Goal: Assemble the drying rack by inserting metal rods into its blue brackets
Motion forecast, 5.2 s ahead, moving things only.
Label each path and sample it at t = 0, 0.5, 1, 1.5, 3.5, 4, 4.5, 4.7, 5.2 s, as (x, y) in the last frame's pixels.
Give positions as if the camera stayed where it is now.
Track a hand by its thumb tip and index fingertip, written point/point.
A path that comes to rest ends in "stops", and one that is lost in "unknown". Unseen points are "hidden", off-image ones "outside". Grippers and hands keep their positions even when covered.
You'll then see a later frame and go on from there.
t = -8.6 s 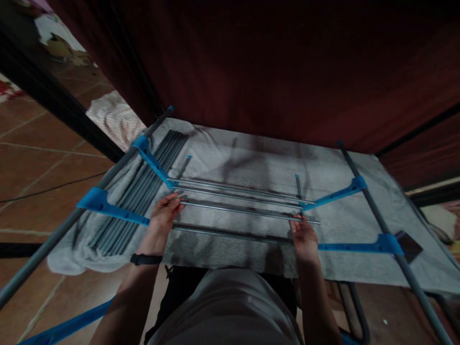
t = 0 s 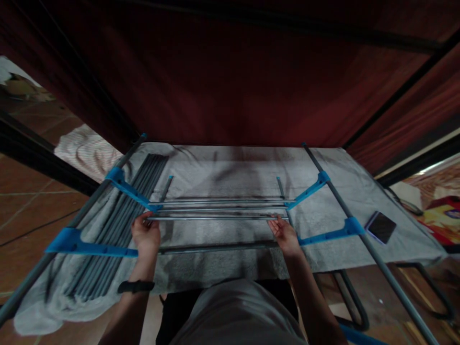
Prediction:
silver metal rod: (216, 218) (216, 221) (219, 220) (217, 221) (212, 210) (198, 198) (193, 189) (205, 170) (236, 202)
right hand: (277, 217)/(280, 220) (281, 216)/(283, 217) (285, 216)/(288, 218) (285, 216)/(290, 218) unknown

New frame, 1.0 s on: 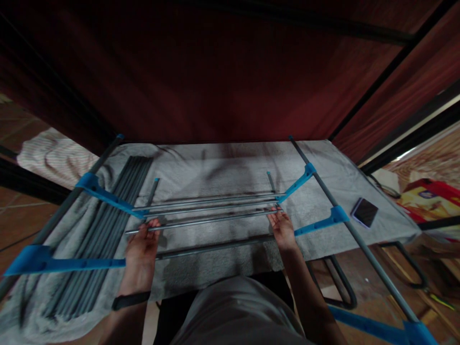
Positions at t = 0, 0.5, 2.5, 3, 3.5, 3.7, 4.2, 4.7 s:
silver metal rod: (210, 220) (208, 222) (200, 211) (186, 199) (177, 191) (189, 170) (225, 201) (222, 214)
left hand: (149, 226)/(148, 226) (155, 227)/(152, 224) (203, 208)/(200, 207) (213, 205)/(206, 200) (203, 202)/(192, 183) (202, 203)/(198, 186) (213, 217)/(212, 206) (212, 222)/(219, 213)

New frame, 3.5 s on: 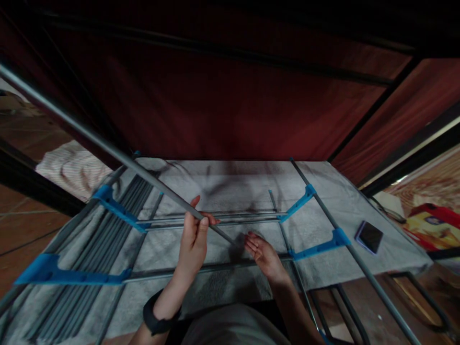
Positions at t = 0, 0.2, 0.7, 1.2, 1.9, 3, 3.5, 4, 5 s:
silver metal rod: (185, 206) (198, 186) (228, 217) (224, 232) (221, 238) (228, 233) (228, 239) stops
left hand: (209, 218)/(199, 199) (208, 218)/(206, 202) (216, 233)/(216, 222) (214, 239)/(222, 230) (212, 245)/(218, 239) (199, 244)/(204, 239) (199, 246)/(208, 237) (202, 248)/(212, 238) (190, 248)/(194, 245)
right hand: (251, 238)/(252, 236) (255, 236)/(255, 235) (265, 232)/(264, 230) (273, 222)/(273, 220) (279, 216)/(281, 218) unknown

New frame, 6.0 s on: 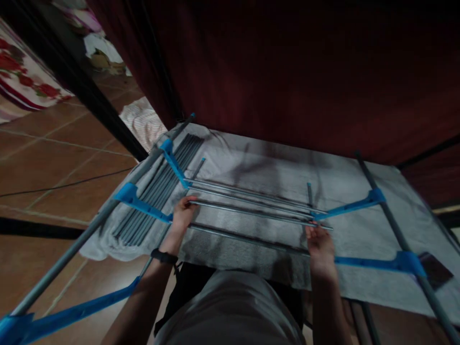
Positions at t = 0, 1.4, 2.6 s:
silver metal rod: (257, 214) (256, 203) (255, 197)
left hand: (198, 204)/(196, 200) (187, 196)/(184, 192) (189, 194)/(186, 189)

